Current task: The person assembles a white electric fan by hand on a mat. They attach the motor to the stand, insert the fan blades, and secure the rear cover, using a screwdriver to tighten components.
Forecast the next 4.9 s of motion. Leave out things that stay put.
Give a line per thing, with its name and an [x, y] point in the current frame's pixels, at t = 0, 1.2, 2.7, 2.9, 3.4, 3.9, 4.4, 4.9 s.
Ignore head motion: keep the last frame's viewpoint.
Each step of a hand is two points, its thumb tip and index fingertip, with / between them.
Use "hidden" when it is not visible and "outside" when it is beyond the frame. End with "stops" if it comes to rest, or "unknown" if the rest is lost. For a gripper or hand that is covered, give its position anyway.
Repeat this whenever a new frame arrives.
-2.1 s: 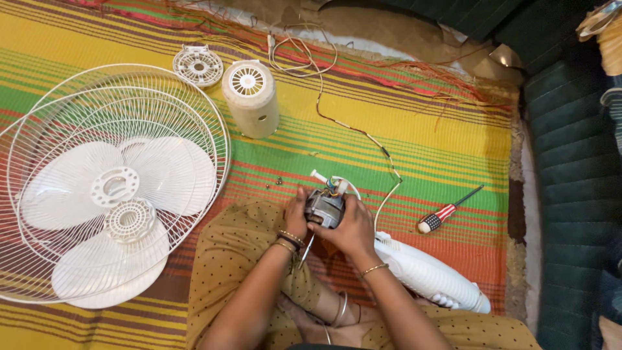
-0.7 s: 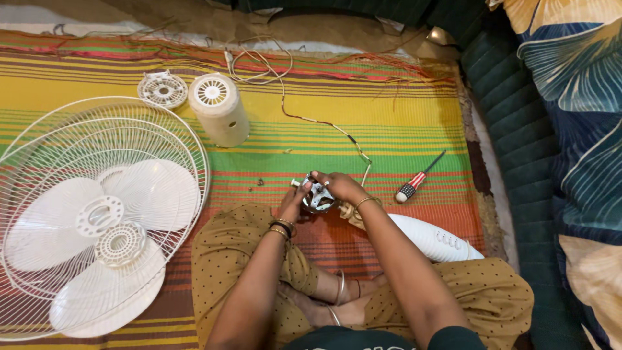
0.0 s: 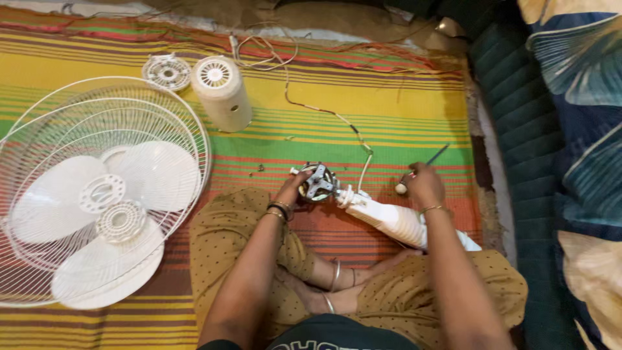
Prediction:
fan motor with white stand: [379, 214] [391, 208] [374, 210] [367, 207] [378, 212] [389, 218] [387, 216] [383, 208]
red and white handled screwdriver: [420, 170] [428, 139] [372, 151] [370, 154] [362, 158] [393, 169] [437, 171] [418, 159]
right hand: [404, 171]/[411, 166] [438, 129]/[444, 123] [358, 152]/[381, 141] [357, 138]/[390, 144] [368, 155]/[372, 136] [395, 154]/[430, 156] [435, 171]/[441, 175] [483, 242]/[550, 218]

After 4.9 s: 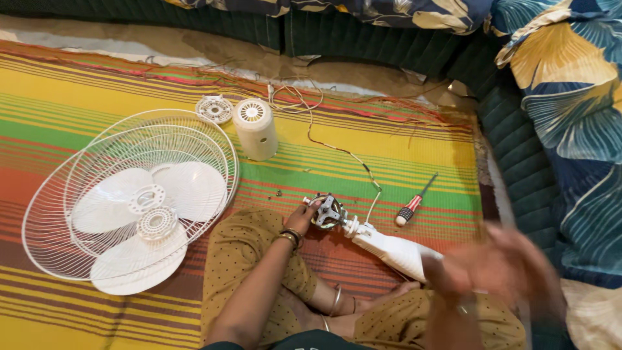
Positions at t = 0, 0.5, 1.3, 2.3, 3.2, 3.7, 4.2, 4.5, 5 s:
fan motor with white stand: [384, 247] [408, 252] [399, 247] [398, 244] [398, 243] [397, 240] [406, 243] [420, 247] [441, 256]
white cylindrical motor housing: [256, 128] [256, 128] [255, 127] [252, 128] [237, 116] [238, 116] [285, 174] [283, 191] [309, 192]
left hand: [318, 201]/[315, 211] [310, 188]/[297, 196] [272, 148]/[270, 136] [263, 138]/[260, 137] [256, 137]/[249, 118] [262, 135]/[253, 110] [290, 166]/[254, 148] [299, 181]/[260, 154] [305, 178]/[270, 162]
right hand: [440, 252]/[494, 235] [349, 242]/[359, 202] [351, 225]/[348, 217] [357, 218]/[353, 211] [359, 219]/[357, 211] [359, 215]/[356, 207] [364, 214]/[361, 206] [380, 211]/[381, 200] [396, 215]/[398, 205]

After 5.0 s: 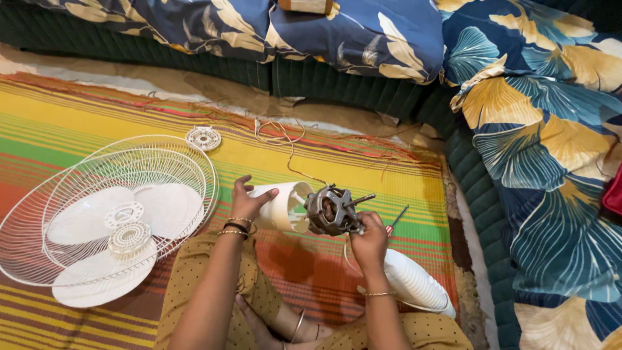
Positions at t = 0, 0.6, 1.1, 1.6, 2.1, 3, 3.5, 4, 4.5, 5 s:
fan motor with white stand: [394, 266] [373, 226] [373, 233] [383, 235] [373, 240] [365, 254] [358, 260] [352, 251] [346, 228] [382, 251]
white cylindrical motor housing: [280, 206] [275, 188] [265, 205] [238, 177] [269, 195] [288, 240] [289, 243] [291, 230] [288, 220] [304, 218]
left hand: [275, 191]/[246, 177] [277, 170]/[248, 147] [257, 175]/[229, 164] [213, 158]/[188, 147] [284, 170]/[265, 149] [281, 218]/[273, 215] [272, 219]/[278, 229] [260, 199]/[270, 196] [260, 194]/[262, 187] [277, 209]/[293, 198]
right hand: [354, 227]/[356, 216] [329, 226]/[328, 218] [334, 228]/[336, 221] [345, 225]/[344, 213] [335, 229]/[336, 223] [311, 248]/[318, 231] [308, 252]/[313, 230] [316, 252]/[318, 231] [312, 248]/[320, 224] [347, 237]/[347, 219]

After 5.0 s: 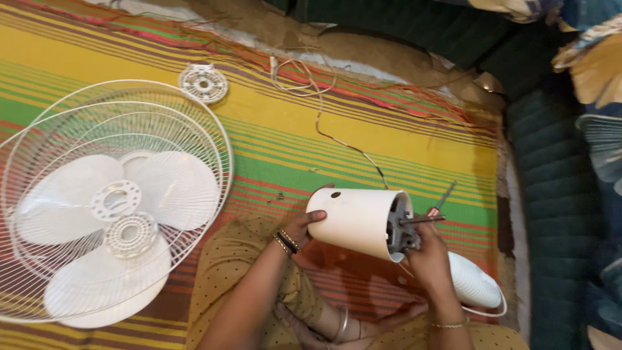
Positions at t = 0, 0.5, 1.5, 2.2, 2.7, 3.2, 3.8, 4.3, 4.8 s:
fan motor with white stand: [459, 272] [485, 290] [485, 288] [446, 280] [417, 259] [434, 263] [430, 262] [425, 257] [428, 250]
white cylindrical motor housing: [356, 222] [357, 237] [414, 271] [356, 227] [338, 224] [327, 213] [320, 209] [316, 216] [323, 217]
left hand: [324, 215]/[334, 188] [324, 231]/[335, 193] [369, 303]/[363, 224] [339, 214]/[339, 195] [316, 198]/[313, 204] [303, 196]/[300, 198] [299, 193]/[298, 190] [296, 190]/[304, 194] [307, 200]/[308, 202]
right hand: [408, 245]/[409, 222] [414, 257]/[432, 222] outside/[571, 289] [448, 193]/[429, 215] [377, 190]/[370, 200] [370, 255]/[382, 221] [367, 252]/[373, 225] [374, 244]/[374, 227] [373, 241]/[375, 220]

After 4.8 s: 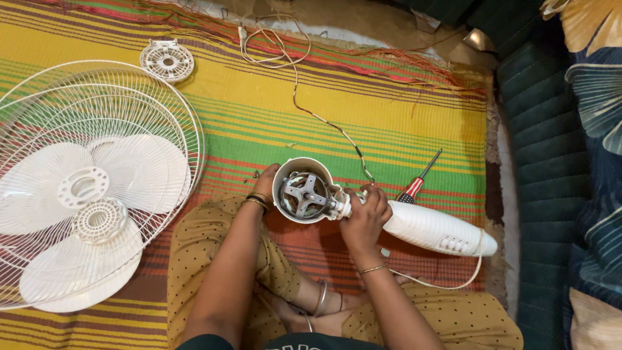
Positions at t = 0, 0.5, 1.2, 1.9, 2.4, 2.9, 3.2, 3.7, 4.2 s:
fan motor with white stand: [398, 219] [401, 226] [407, 229] [408, 213] [407, 222] [414, 216] [420, 238] [419, 248] [412, 224]
white cylindrical motor housing: [302, 191] [304, 199] [309, 198] [310, 190] [318, 191] [326, 253] [339, 275] [341, 288] [344, 280]
left hand: [285, 174]/[287, 176] [286, 164]/[284, 175] [291, 163]/[291, 170] [293, 161]/[287, 155] [294, 162]/[288, 153] [315, 199]/[291, 170] [328, 208]/[298, 173] [316, 188]/[307, 167] [345, 191]/[342, 172]
right hand: [344, 212]/[346, 191] [340, 214]/[350, 204] [344, 215]/[354, 205] [352, 205]/[355, 187] [353, 201]/[362, 188] [365, 193]/[377, 172] [353, 208]/[360, 186] [351, 226]/[363, 195] [362, 204]/[359, 191]

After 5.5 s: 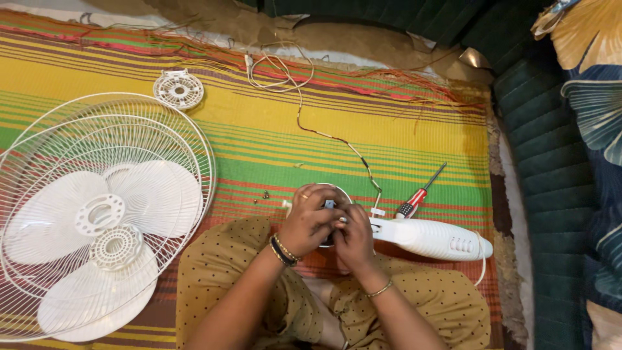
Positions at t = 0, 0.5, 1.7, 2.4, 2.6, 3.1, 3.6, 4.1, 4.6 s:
fan motor with white stand: [389, 231] [392, 234] [400, 242] [407, 244] [406, 245] [403, 238] [406, 234] [413, 237] [430, 252]
white cylindrical motor housing: [324, 216] [325, 223] [330, 212] [336, 220] stops
round white vented motor cover: [178, 90] [178, 90] [178, 90] [178, 90] [178, 90] [178, 90] [194, 91] [225, 92] [345, 184]
left hand: [339, 225]/[342, 215] [315, 176]/[333, 183] [302, 188]/[297, 190] [305, 193]/[298, 191] [301, 183]/[296, 178] [239, 123]/[224, 107] [233, 111]/[215, 105] [234, 129]/[232, 117] [280, 239]/[326, 212]
right hand: [335, 224]/[334, 213] [335, 225]/[334, 221] [340, 228]/[340, 222] [329, 230]/[346, 202] [326, 241]/[346, 202] [329, 238]/[349, 203] [338, 240]/[355, 205] [328, 228]/[358, 188] [372, 222]/[370, 188]

